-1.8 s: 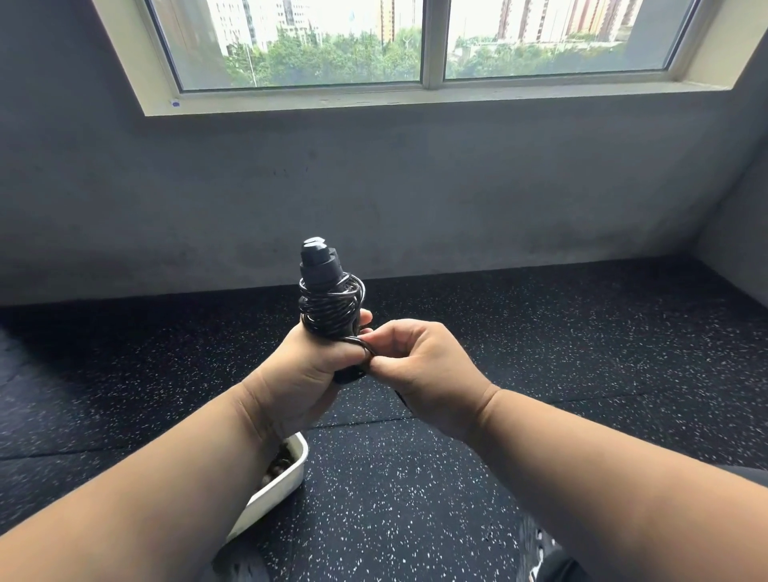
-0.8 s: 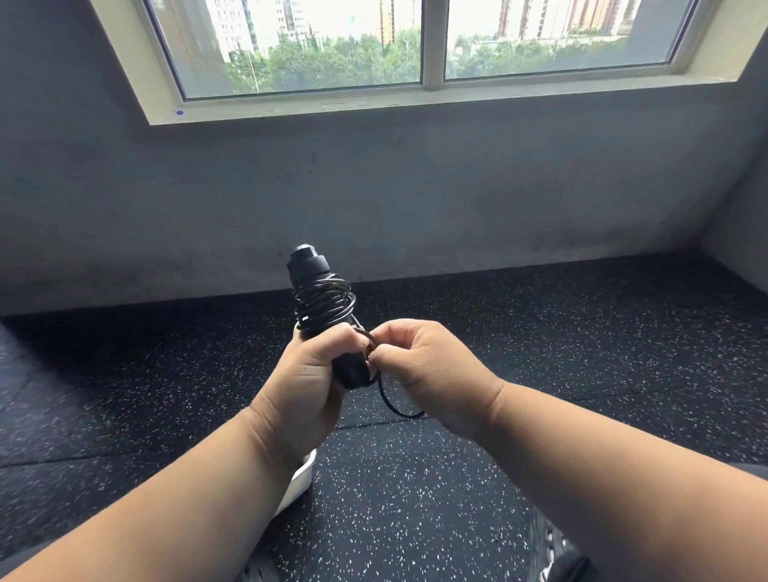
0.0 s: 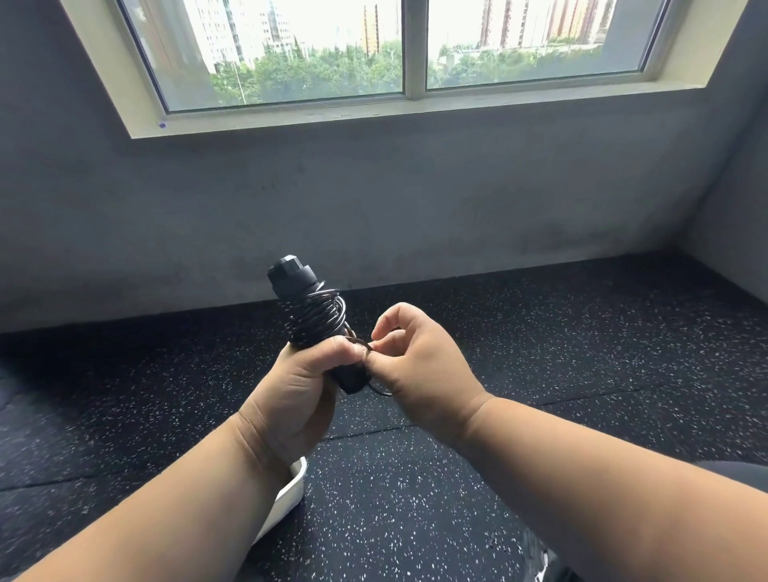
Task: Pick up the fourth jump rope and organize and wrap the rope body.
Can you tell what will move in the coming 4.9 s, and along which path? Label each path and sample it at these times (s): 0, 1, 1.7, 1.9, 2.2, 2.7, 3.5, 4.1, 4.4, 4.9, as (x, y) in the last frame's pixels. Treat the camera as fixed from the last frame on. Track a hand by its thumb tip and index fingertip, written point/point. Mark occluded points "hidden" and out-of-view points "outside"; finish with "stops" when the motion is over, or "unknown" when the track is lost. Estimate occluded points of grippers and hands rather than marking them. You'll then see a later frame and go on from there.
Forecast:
black jump rope: (318, 323) (300, 307) (311, 319) (310, 314) (311, 309) (322, 323) (369, 341) (399, 373) (411, 398) (398, 412)
left hand: (365, 355)/(359, 330) (355, 330)/(338, 303) (354, 342)/(352, 320) (349, 344)/(354, 324) (350, 341)/(350, 316) (354, 364)/(355, 331) (385, 383)/(367, 343) (397, 425)/(396, 377) (397, 451)/(412, 397) (370, 450)/(405, 378)
right hand: (358, 355)/(375, 345) (359, 341)/(335, 336) (347, 348)/(351, 366) (351, 343)/(352, 357) (365, 364)/(383, 362) (416, 283)/(440, 290) (384, 298)/(381, 303) (404, 329)/(397, 313) (437, 359)/(426, 355) (428, 391)/(422, 381)

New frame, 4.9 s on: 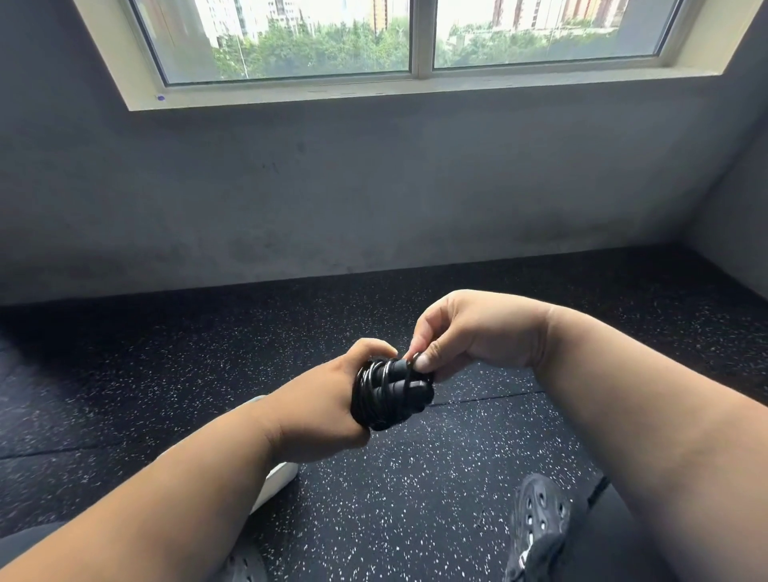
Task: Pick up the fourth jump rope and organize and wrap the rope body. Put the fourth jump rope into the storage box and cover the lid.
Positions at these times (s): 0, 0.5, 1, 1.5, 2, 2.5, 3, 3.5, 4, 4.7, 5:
black jump rope: (389, 392) (379, 388) (383, 369) (382, 375) (374, 357) (371, 371) (369, 378) (364, 378) (360, 369) (358, 357) (328, 379)
left hand: (360, 429)/(398, 360) (398, 353)/(389, 355) (371, 331)/(377, 343) (375, 338)/(384, 356) (364, 318)/(377, 344) (359, 328)/(383, 344) (371, 338)/(390, 345) (363, 327)/(399, 340) (365, 323)/(399, 343) (354, 344)/(375, 340) (329, 367)/(341, 367)
right hand: (420, 373)/(414, 363) (392, 350)/(386, 348) (396, 343)/(382, 332) (404, 344)/(389, 339) (400, 339)/(388, 332) (388, 348)/(382, 340) (384, 354)/(380, 341) (387, 344)/(384, 338) (390, 340)/(375, 324) (376, 315)/(371, 319) (340, 346)/(336, 361)

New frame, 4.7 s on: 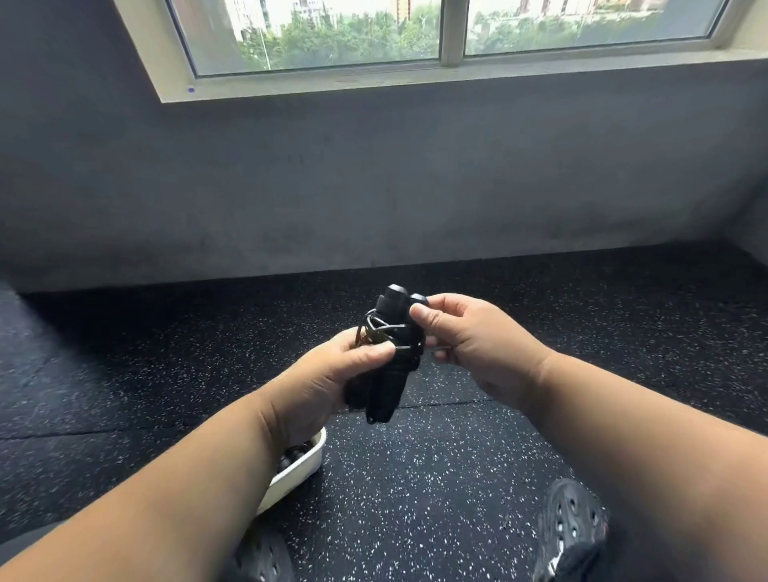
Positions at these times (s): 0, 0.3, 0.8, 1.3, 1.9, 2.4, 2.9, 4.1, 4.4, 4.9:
black jump rope: (390, 354) (360, 375) (249, 424) (249, 447) (358, 468) stops
white plastic storage box: (292, 466) (292, 466) (292, 466) (292, 466) (244, 421) (297, 413) (361, 421) (377, 443) stops
gray-blue box lid with handle: (177, 464) (177, 464) (177, 464) (177, 464) (177, 464) (177, 464) (177, 464) (217, 457) (228, 423) (292, 350)
left hand: (391, 342)/(410, 337) (362, 364)/(372, 364) (265, 411)/(263, 428) (265, 424)/(259, 445) (267, 500)/(270, 484) (294, 466)/(303, 463) (350, 479)/(362, 475) (272, 500)/(278, 506) (278, 441)/(280, 441) (287, 333)/(284, 325)
right hand: (413, 312)/(406, 316) (373, 342)/(367, 358) (338, 387)/(338, 395) (334, 419)/(334, 425) (344, 416)/(344, 423) (364, 428)/(367, 422) (402, 431)/(408, 424) (410, 440)/(419, 442) (413, 437)/(422, 435) (414, 425)/(422, 414)

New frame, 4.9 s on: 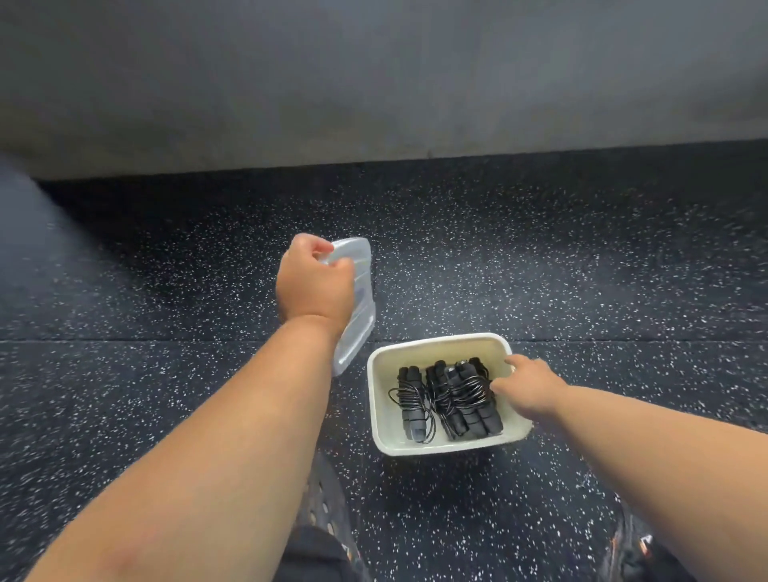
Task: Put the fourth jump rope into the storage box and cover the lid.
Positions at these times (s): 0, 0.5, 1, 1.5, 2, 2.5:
gray-blue box lid with handle: (352, 300) (511, 383) (482, 386) (463, 359) (451, 372) (446, 351)
left hand: (337, 262)/(332, 250) (374, 315)/(371, 291) (389, 370)/(381, 376) (386, 368)/(377, 378) (381, 407)/(382, 414) (376, 369)/(375, 372)
right hand: (501, 385)/(506, 366) (540, 341)/(531, 357) (520, 369)/(522, 376) (512, 354)/(513, 351) (522, 383)/(523, 369) (512, 379)/(514, 373)

